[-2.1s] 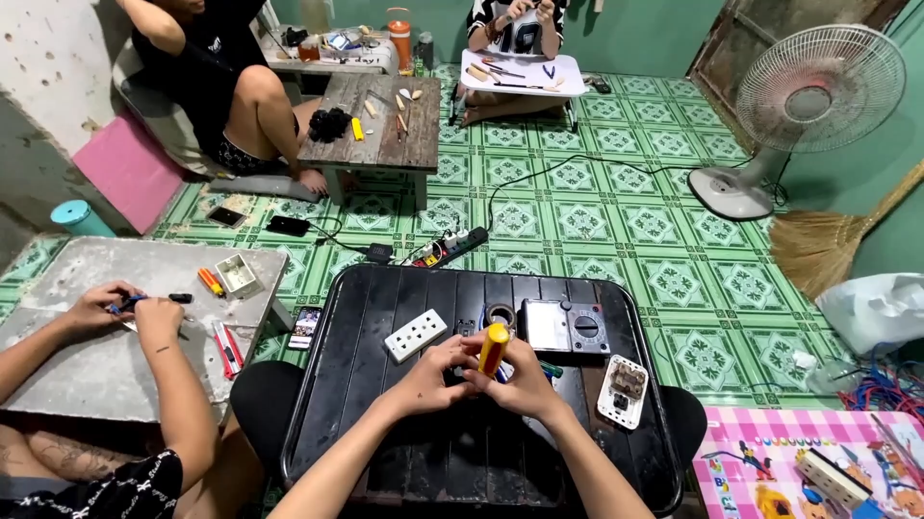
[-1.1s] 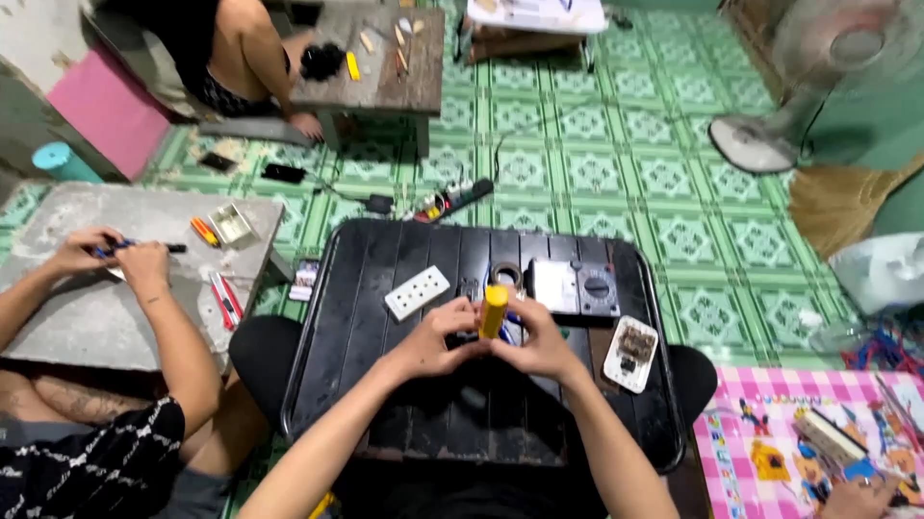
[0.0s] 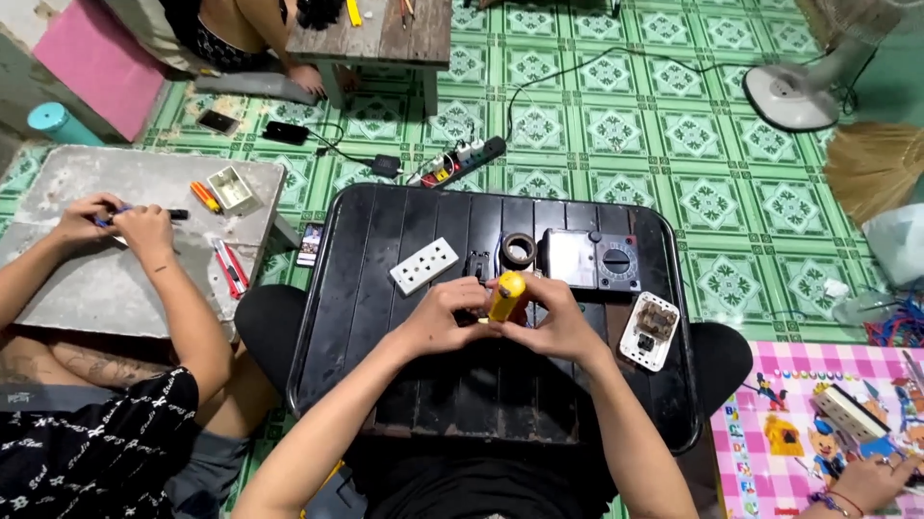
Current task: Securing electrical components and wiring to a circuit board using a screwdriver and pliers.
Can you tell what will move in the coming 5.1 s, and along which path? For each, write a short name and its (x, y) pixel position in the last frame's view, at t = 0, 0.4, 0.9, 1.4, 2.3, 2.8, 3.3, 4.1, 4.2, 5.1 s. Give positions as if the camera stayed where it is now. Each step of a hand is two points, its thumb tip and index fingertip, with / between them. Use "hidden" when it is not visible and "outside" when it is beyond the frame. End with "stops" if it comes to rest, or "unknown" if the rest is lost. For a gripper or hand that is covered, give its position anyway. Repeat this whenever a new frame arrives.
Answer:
yellow and red screwdriver: (505, 298) (516, 294) (523, 292) (514, 294) (557, 270) (582, 256) (529, 276) (501, 284) (505, 282) (498, 277)
black socket base with wires: (472, 316) (477, 314) (477, 312) (475, 315) (483, 319) (492, 326) (488, 325) stops
left hand: (508, 327)/(485, 322) (510, 326)/(494, 317) (503, 324)/(493, 318) (505, 329)/(488, 317) (498, 323)/(499, 311) (489, 301)/(502, 294) (495, 347)/(489, 318) stops
right hand: (490, 322)/(495, 289) (495, 325)/(494, 281) (493, 323)/(493, 271) (489, 322)/(491, 281) (520, 294)/(532, 252) (536, 272)/(556, 237) (503, 297)/(513, 260) (486, 314)/(492, 282) (483, 302)/(492, 284) (491, 318)/(489, 289)

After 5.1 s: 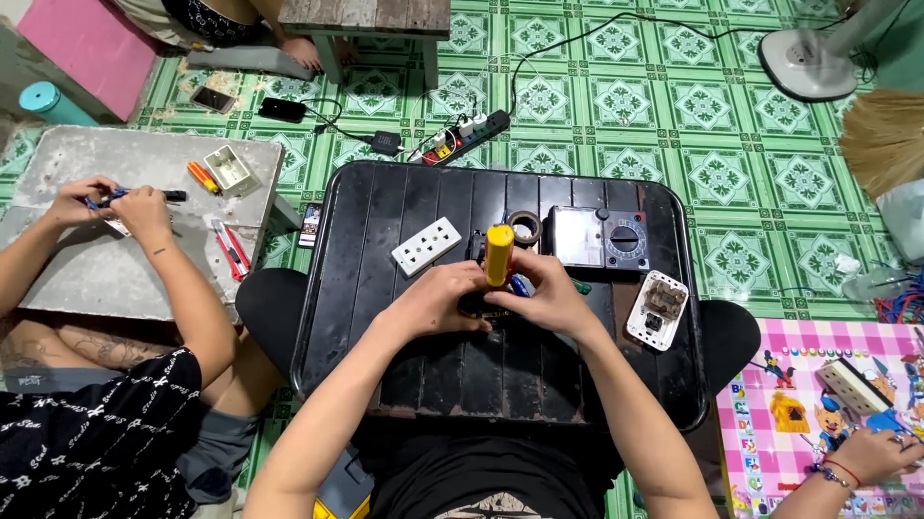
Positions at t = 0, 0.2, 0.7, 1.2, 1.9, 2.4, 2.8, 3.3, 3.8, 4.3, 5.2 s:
yellow and red screwdriver: (497, 257) (495, 262) (496, 255) (511, 252) (516, 253) (527, 246) (523, 251) (524, 249) (516, 258) (505, 260) (519, 255)
right hand: (490, 298)/(487, 268) (483, 288)/(484, 273) (493, 286)/(486, 267) (492, 294)/(488, 267) (496, 285)/(498, 265) (500, 283)/(503, 243) (498, 283)/(499, 244) (498, 282)/(500, 244) (496, 284)/(497, 256) stops

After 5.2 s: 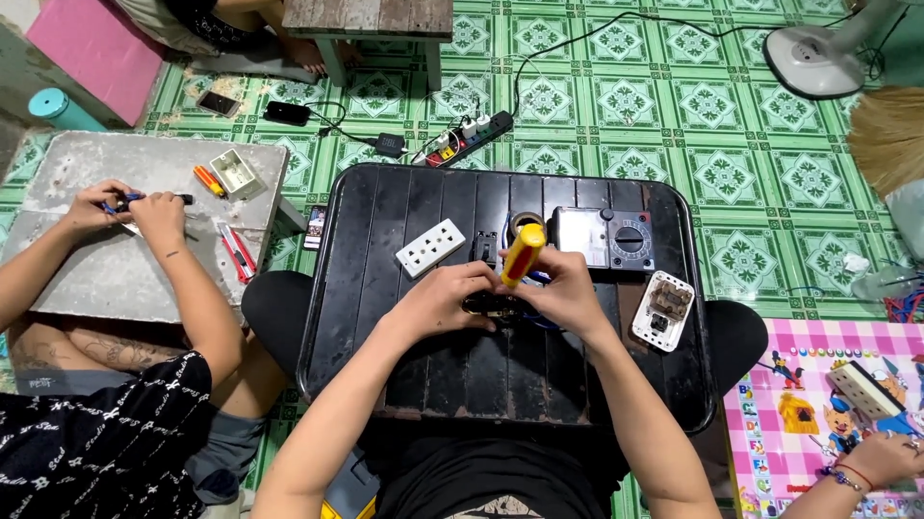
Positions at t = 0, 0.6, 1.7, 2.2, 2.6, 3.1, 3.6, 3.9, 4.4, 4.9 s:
yellow and red screwdriver: (523, 255) (507, 254) (526, 250) (501, 262) (494, 261) (480, 268) (506, 273) (486, 264) (488, 256) (479, 252)
black socket base with wires: (491, 304) (489, 302) (480, 306) (472, 304) (470, 302) (463, 305) (470, 305) (467, 303) stops
left hand: (497, 330)/(488, 299) (496, 330)/(485, 299) (473, 335)/(465, 296) (462, 331)/(450, 296) (462, 329)/(452, 297) (463, 335)/(456, 299) (454, 321)/(457, 297) (457, 321)/(464, 297) stops
right hand: (499, 286)/(503, 259) (502, 284)/(498, 267) (493, 283)/(494, 260) (480, 289)/(478, 266) (480, 285)/(473, 264) (458, 298)/(464, 278) (459, 294)/(468, 245) (455, 292)/(472, 260) (461, 290)/(472, 258) (470, 286)/(469, 268)

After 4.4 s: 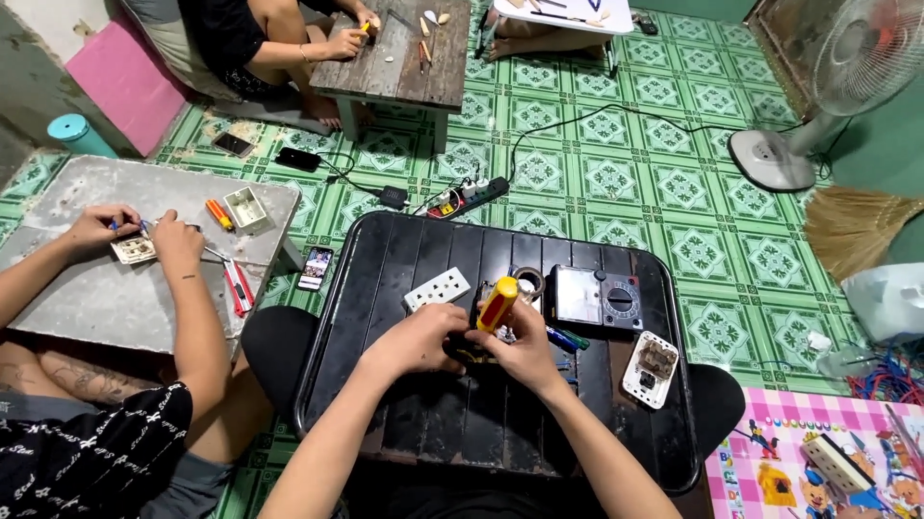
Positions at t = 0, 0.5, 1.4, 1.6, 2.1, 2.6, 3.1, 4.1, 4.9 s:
yellow and red screwdriver: (497, 306) (487, 302) (508, 305) (512, 306) (521, 292) (520, 299) (533, 317) (563, 295) (574, 267)
black socket base with wires: (468, 349) (465, 349) (470, 353) (475, 354) (476, 353) (476, 352) (477, 351) (482, 354) (445, 342)
left hand: (460, 371)/(466, 342) (460, 373)/(466, 338) (463, 375)/(464, 342) (461, 374)/(464, 341) (462, 375)/(465, 342) (461, 374)/(463, 345) (459, 370)/(464, 343) (465, 371)/(466, 347) (422, 344)/(425, 333)
right hand: (468, 336)/(481, 306) (476, 332)/(477, 315) (469, 341)/(474, 313) (479, 336)/(484, 320) (493, 325)/(489, 304) (492, 329)/(491, 312) (493, 334)/(497, 324) (515, 320)/(524, 306) (536, 290)/(538, 275)

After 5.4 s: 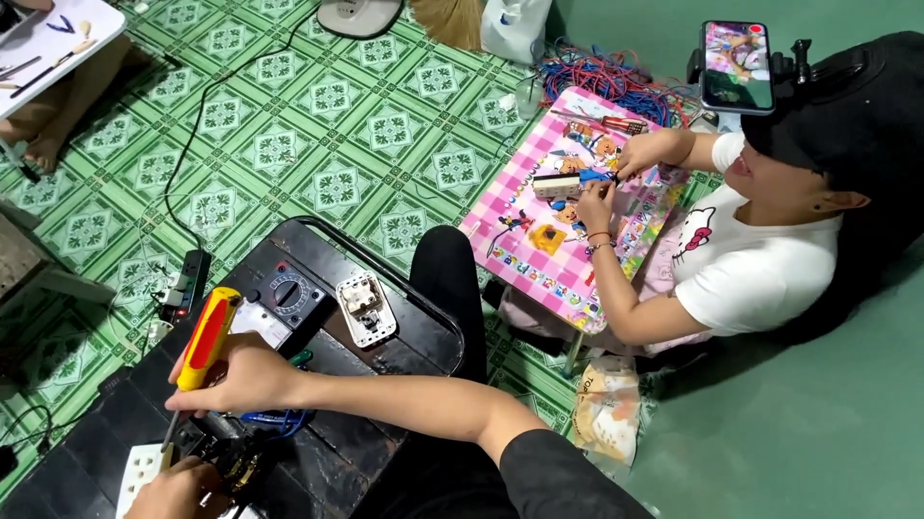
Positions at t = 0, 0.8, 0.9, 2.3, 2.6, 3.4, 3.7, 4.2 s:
yellow and red screwdriver: (205, 343) (202, 350) (211, 351) (57, 295) (74, 276) (234, 396) (229, 372) (233, 333)
black socket base with wires: (235, 464) (231, 479) (244, 476) (259, 462) (265, 463) (259, 469) (252, 466) (249, 466)
left hand: (215, 505)/(215, 499) (218, 510)/(210, 499) (224, 507)/(214, 497) (238, 480)/(224, 477) (229, 481)/(230, 476) (242, 496)/(235, 481) (229, 494)/(224, 485) (229, 477)/(213, 482)
right hand: (180, 409)/(178, 386) (173, 416)/(176, 398) (186, 411)/(191, 390) (44, 336)/(63, 325) (33, 300)/(65, 304) (187, 423)/(190, 420) (182, 394)/(197, 406) (210, 349)/(213, 345)

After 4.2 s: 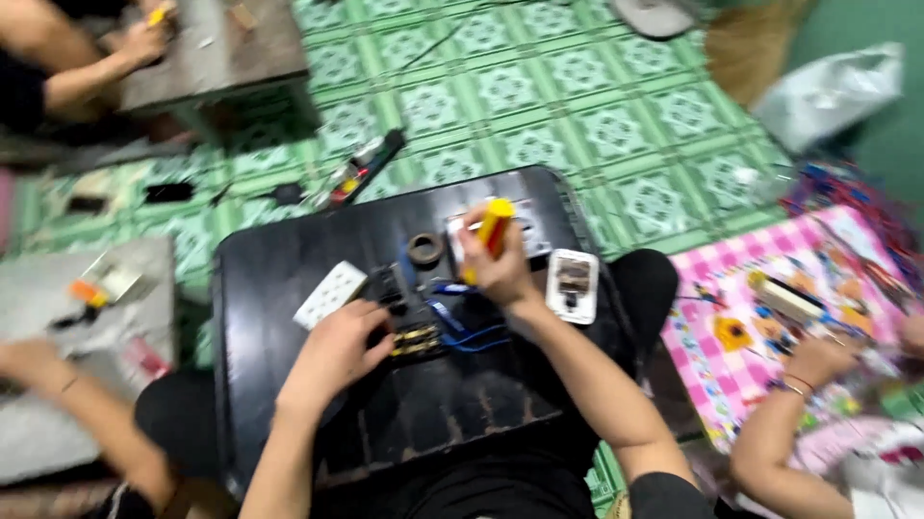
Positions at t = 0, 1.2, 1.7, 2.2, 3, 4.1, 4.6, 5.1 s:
yellow and red screwdriver: (488, 235) (470, 294) (458, 308) stops
black socket base with wires: (411, 343) (405, 343) (404, 343) (403, 339) (389, 331) (388, 326) (384, 325) (392, 331)
blue-handled pliers: (445, 308) (445, 308) (445, 308) (445, 308) (426, 315) (418, 321) stops
left hand: (395, 342)/(380, 335) (381, 381)/(382, 320) (380, 375)/(383, 311) (379, 370)/(384, 307) (376, 355)/(374, 312) stops
right hand: (464, 235)/(465, 233) (477, 314)/(485, 285) (452, 328)/(464, 291) (452, 330)/(465, 282) (415, 321)/(409, 296) (411, 324)/(413, 300) (418, 318)/(418, 301) (426, 323)/(423, 317)

